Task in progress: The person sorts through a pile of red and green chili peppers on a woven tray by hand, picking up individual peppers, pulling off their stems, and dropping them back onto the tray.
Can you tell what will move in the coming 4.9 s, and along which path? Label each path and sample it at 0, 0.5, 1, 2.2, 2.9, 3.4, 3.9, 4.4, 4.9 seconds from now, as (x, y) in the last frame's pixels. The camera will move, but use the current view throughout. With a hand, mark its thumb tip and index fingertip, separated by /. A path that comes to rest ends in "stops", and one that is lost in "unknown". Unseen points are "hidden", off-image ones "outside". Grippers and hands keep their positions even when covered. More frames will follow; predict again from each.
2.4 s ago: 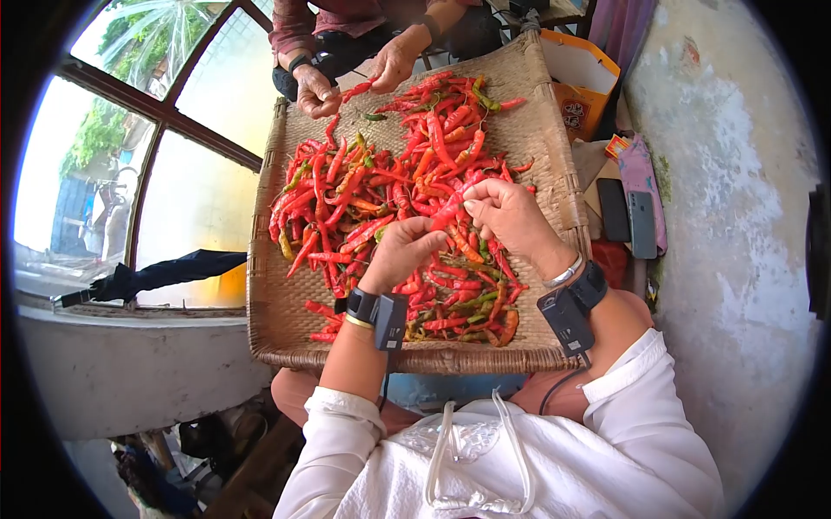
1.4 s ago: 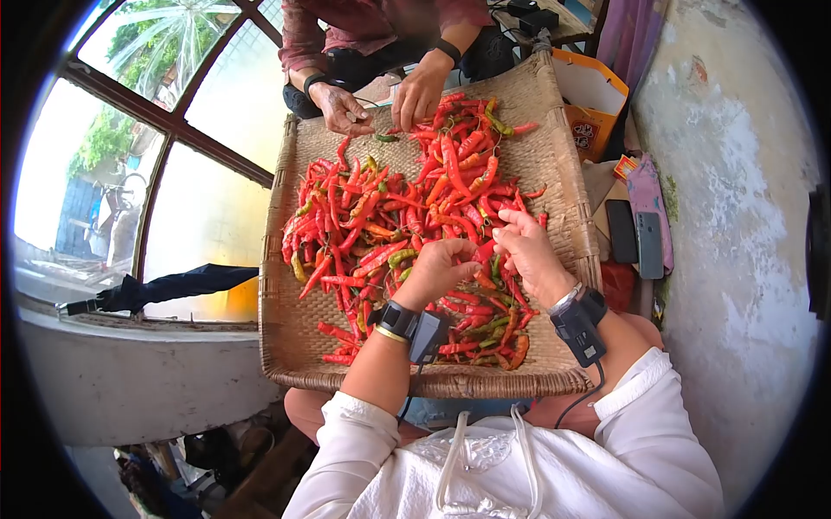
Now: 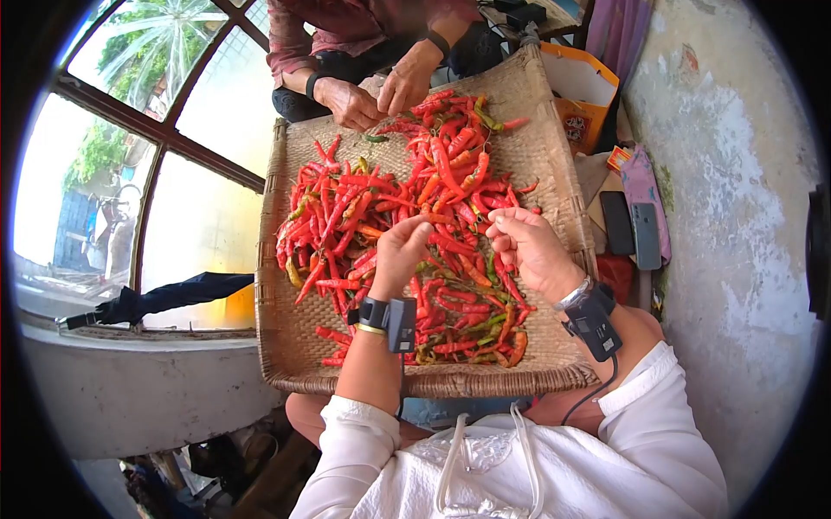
left hand: (426, 223)/(429, 221) (441, 249)/(449, 242) (361, 211)/(376, 204) (345, 216)/(356, 209) (448, 268)/(458, 246) (455, 272)/(451, 261) (360, 233)/(373, 226) (424, 271)/(428, 254) (471, 274)/(463, 245)
right hand: (500, 216)/(493, 217) (494, 225)/(487, 225) (494, 224)/(487, 227) (461, 266)/(464, 268) (468, 292)/(462, 271) (451, 261)/(454, 252) (493, 242)/(491, 209) (495, 245)/(492, 231) (461, 258)/(460, 265)

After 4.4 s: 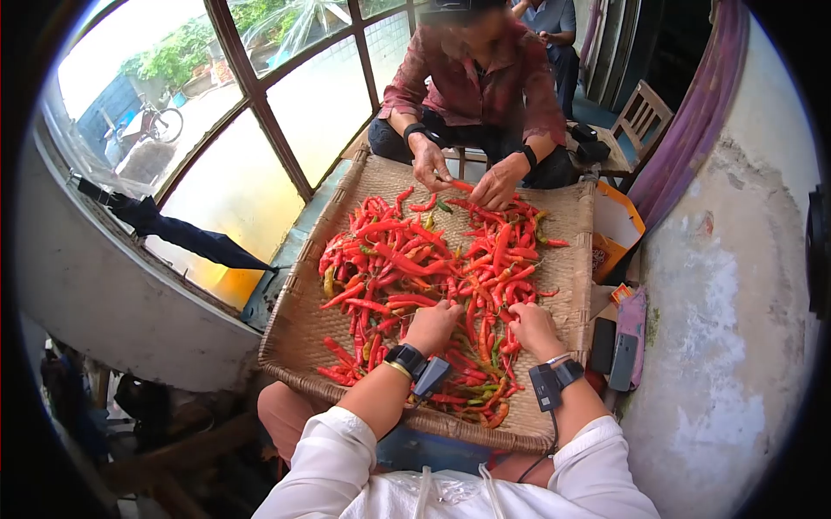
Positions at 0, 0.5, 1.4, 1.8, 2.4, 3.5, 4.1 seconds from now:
left hand: (448, 323)/(456, 311) (496, 335)/(497, 312) (473, 313)/(474, 305) (479, 334)/(484, 316) (479, 330)/(494, 312) (398, 340)/(401, 331) (413, 326)/(414, 311)
right hand: (512, 323)/(513, 312) (489, 322)/(485, 327) (510, 326)/(521, 312) (502, 328)/(511, 329) (492, 326)/(500, 340) (478, 338)/(486, 341) (420, 324)/(427, 333)

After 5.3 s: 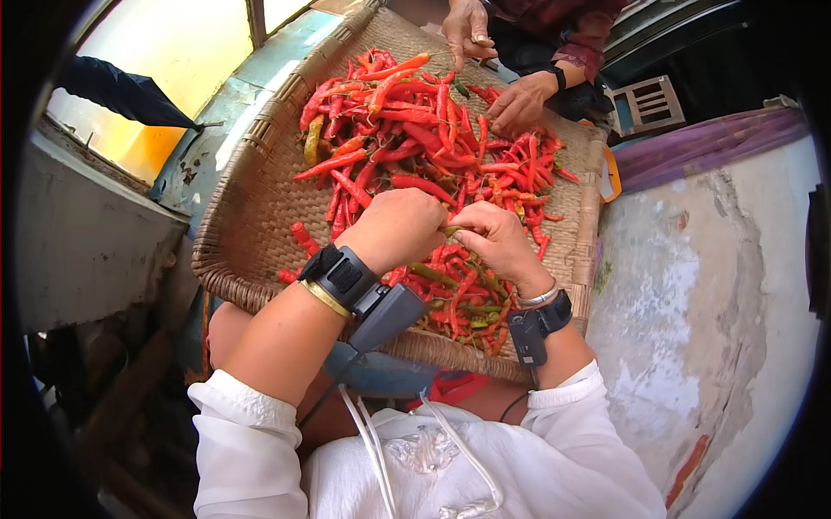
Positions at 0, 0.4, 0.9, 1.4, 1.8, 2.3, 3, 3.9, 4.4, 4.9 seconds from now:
curved light green chili pepper: (451, 230) (501, 195) (490, 158) (490, 158) (490, 158) (490, 158) (490, 158) hidden hidden hidden
olive green chili pepper: (432, 275) (432, 275) (432, 275) (432, 275) (421, 265) (502, 191) (502, 147) hidden hidden hidden
thick red chili pepper: (422, 187) (422, 187) (422, 187) (422, 187) (422, 187) (422, 187) (430, 198) (440, 194) hidden hidden
left hand: (435, 235)/(429, 231) (410, 225)/(398, 224) (410, 227)/(403, 224) (396, 218)/(391, 212) (362, 215)/(368, 208) (404, 217)/(397, 211) (392, 198)/(382, 191) (422, 188)/(415, 185) (398, 229)/(393, 226) (399, 233)/(392, 232)
right hand: (461, 237)/(455, 228) (515, 197)/(510, 195) (427, 253)/(427, 235) (531, 169)/(528, 162) (425, 272)/(432, 257) (498, 184)/(493, 183) (441, 216)/(447, 212) (448, 216)/(436, 222) (490, 167)/(520, 141) (417, 166)/(430, 109)

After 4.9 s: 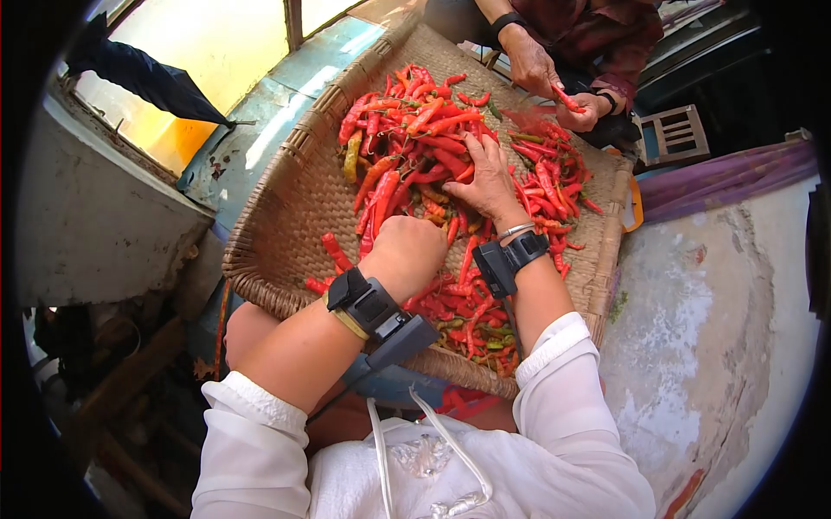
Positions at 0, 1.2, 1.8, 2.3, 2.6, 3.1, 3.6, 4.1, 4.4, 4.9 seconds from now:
red chili pepper: hidden (471, 236) (496, 217) hidden hidden hidden hidden hidden hidden hidden
long curved orange-red chili pepper: hidden hidden (519, 294) (519, 294) (519, 294) (519, 294) (511, 264) (558, 308) (554, 296) (579, 274)
left hand: (428, 254)/(422, 252) (455, 245)/(439, 237) (483, 232)/(461, 235) (468, 263)/(453, 257) (463, 274)/(451, 266) (458, 258)/(446, 249) (458, 271)/(452, 257) (487, 269)/(477, 255) (494, 275)/(492, 264) (497, 256)/(484, 271)
right hand: (449, 188)/(466, 133) (515, 272)/(514, 258) (545, 226)/(542, 210) (550, 238)/(544, 240) (505, 247)/(510, 237) (566, 226)/(559, 214) (472, 259)/(484, 240) (514, 274)/(503, 250) (510, 272)/(508, 263) (555, 235)/(547, 228)

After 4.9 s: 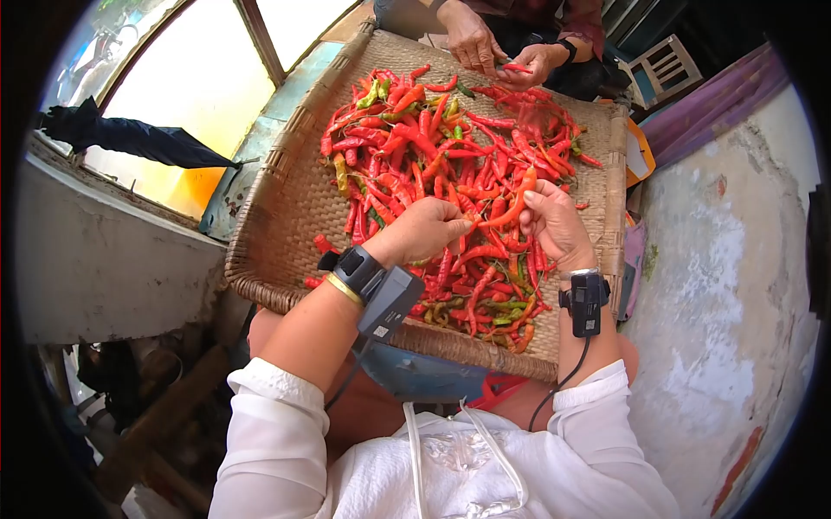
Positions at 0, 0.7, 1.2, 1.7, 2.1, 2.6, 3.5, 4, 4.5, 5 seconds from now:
straight orange-red chili pepper: hidden (456, 210) (457, 213) (451, 227) (468, 225) (476, 230) hidden hidden hidden hidden
plump red chili pepper: hidden hidden hidden hidden hidden hidden hidden (479, 196) (492, 253) (505, 279)
left hand: (471, 222)/(462, 240) (457, 234)/(447, 236) (449, 235)/(440, 236) (454, 183)/(450, 183) (465, 211)/(458, 212) (464, 239)/(464, 227) (432, 260)/(419, 249) (439, 283)/(427, 266) (467, 267)/(460, 257) (483, 295)/(478, 289)
right hand: (529, 188)/(522, 184) (500, 211)/(498, 213) (453, 244)/(469, 244) (463, 258)/(470, 260) (484, 211)/(486, 201) (481, 218)/(477, 219) (479, 233)/(488, 227) (488, 216)/(487, 221) (497, 262)/(495, 238) (528, 282)/(529, 271)

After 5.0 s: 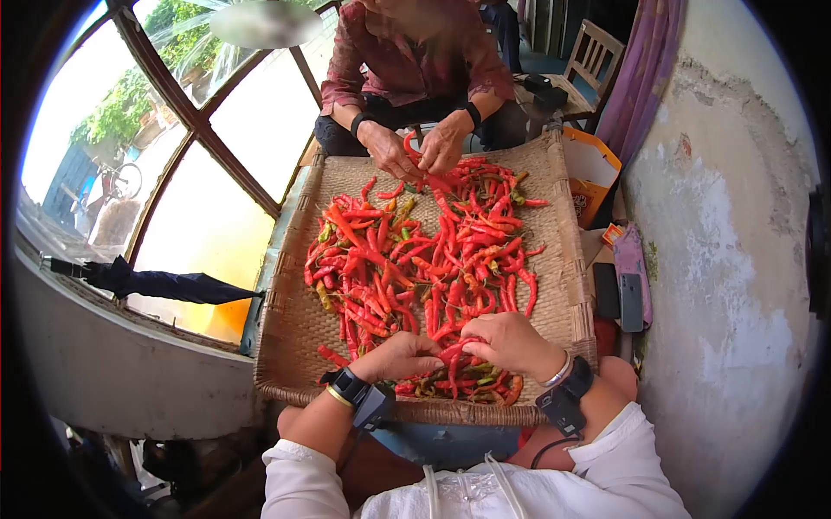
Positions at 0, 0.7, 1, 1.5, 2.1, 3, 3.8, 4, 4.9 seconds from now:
plump red chili pepper: (453, 349) (424, 248) hidden hidden hidden hidden hidden hidden hidden
tapered orange-red chili pepper: hidden hidden hidden hidden (442, 244) (421, 236) stops
left hand: (440, 366)/(441, 361) (423, 277)/(423, 272) (458, 325)/(455, 312) (460, 315)/(460, 309) (436, 237)/(437, 237) (436, 245)/(428, 244) (463, 300)/(458, 287) (462, 295)/(454, 283) (459, 295)/(449, 282)
right hand: (467, 347)/(469, 337) (479, 305)/(481, 300) (473, 318)/(474, 312) (481, 310)/(486, 306) (479, 307)/(480, 308) (474, 312)/(475, 314) (479, 302)/(479, 304) stops

